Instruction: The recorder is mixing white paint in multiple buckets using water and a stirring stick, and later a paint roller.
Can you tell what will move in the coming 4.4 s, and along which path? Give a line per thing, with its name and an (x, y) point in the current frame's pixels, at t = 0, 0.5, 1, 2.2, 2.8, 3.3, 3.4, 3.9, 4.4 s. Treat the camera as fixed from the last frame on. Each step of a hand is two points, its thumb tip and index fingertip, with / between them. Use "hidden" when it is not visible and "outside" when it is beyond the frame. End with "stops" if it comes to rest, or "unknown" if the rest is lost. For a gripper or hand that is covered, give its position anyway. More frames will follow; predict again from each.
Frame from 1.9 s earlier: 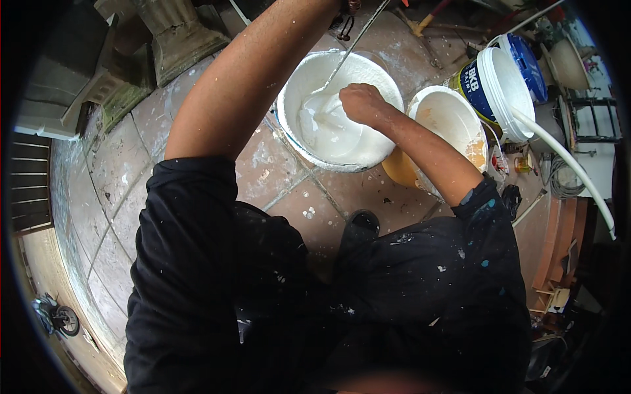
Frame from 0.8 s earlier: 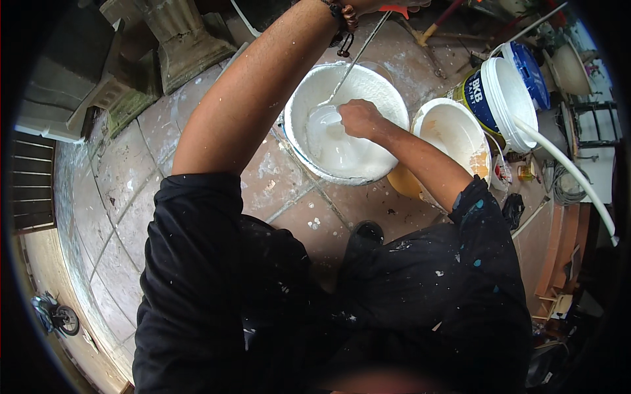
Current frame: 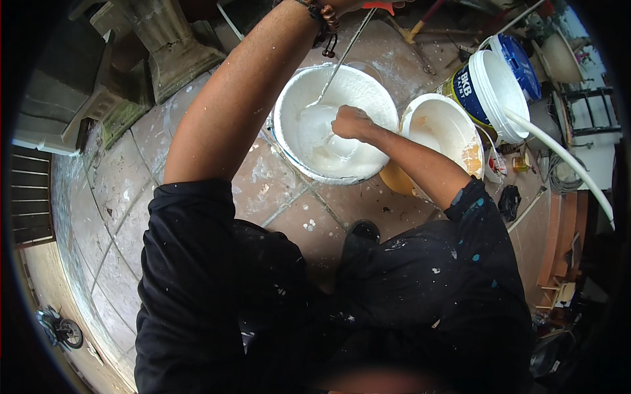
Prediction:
paint-covered brush: (329, 137) (316, 128) (342, 146) hidden hidden hidden (327, 127) hidden hidden
right hand: (344, 129)/(347, 130) (326, 127)/(329, 126) (355, 133)/(355, 132) (338, 128)/(338, 128) (341, 120)/(339, 117) (342, 124)/(341, 122) (342, 127)/(340, 125) (342, 122)/(340, 119) (350, 122)/(349, 119)

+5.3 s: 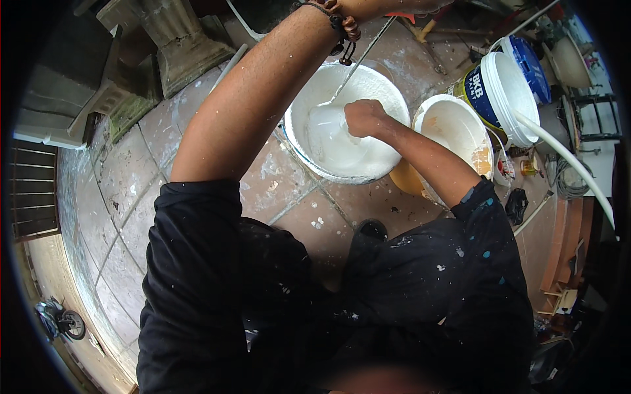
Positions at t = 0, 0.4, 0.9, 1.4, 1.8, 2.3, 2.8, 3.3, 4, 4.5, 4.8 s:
paint roller with orange handle: (363, 56) (372, 44) (382, 42) (383, 43) (379, 42) outside (350, 77) (356, 66) (370, 55) (366, 56) (365, 55)
paint-covered brush: hidden (338, 107) (344, 108) (341, 112) (346, 134) (353, 111) (341, 128) (344, 156) (340, 140) (351, 119) (366, 146)
left hand: outside outside outside outside outside (462, 10)/(438, 4) outside outside outside outside outside
right hand: (356, 121)/(354, 118) (354, 112)/(352, 110) (356, 115)/(354, 111) (352, 117)/(352, 115) (353, 123)/(351, 120) (362, 111)/(361, 110) (352, 124)/(354, 126) (359, 148)/(355, 145) (354, 135)/(353, 131) (362, 115)/(361, 113) (365, 135)/(367, 137)

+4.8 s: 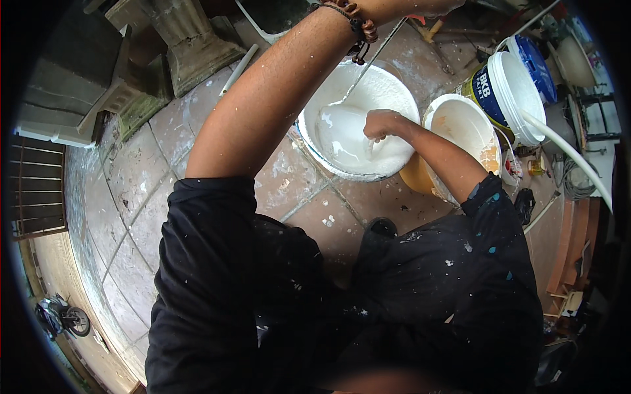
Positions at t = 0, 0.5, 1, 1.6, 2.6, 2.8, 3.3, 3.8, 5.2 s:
paint-covered brush: (376, 145) (362, 121) (340, 141) (364, 115) (356, 141) (341, 131) (345, 137) (349, 142) (356, 152)
right hand: (374, 134)/(376, 137) (371, 112)/(378, 114) (346, 133)/(351, 131) (372, 118)/(373, 115) (368, 135)/(368, 133) (356, 129)/(356, 126) (355, 133)/(360, 129) (363, 134)/(362, 131) (365, 144)/(364, 141)

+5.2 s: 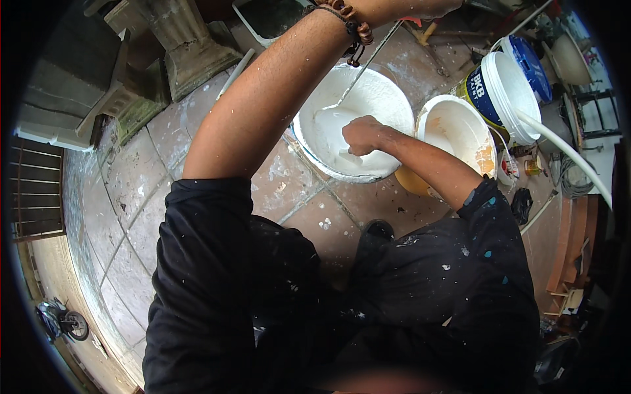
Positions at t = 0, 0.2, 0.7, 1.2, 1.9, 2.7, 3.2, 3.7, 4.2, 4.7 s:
paint-covered brush: (350, 155) (337, 145) (337, 116) (348, 147) (342, 142) (339, 123) (347, 151) (343, 107) (334, 139) (354, 127)
right hand: (359, 146)/(358, 143) (347, 141)/(350, 137) (352, 111)/(352, 111) (363, 143)/(363, 141) (358, 139)/(357, 136) (356, 120)/(357, 121) (359, 149)/(363, 144) (354, 113)/(355, 110) (340, 139)/(347, 138) (366, 120)/(365, 115)

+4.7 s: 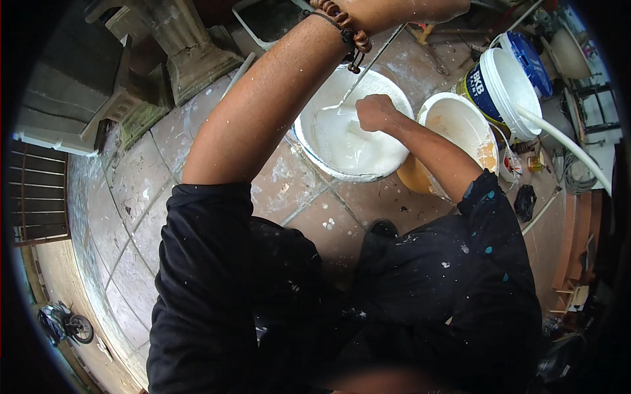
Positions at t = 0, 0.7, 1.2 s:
paint-covered brush: (356, 127) (356, 113) (352, 134)
right hand: (368, 120)/(366, 116) (373, 101)/(380, 98) (371, 122)/(370, 118)

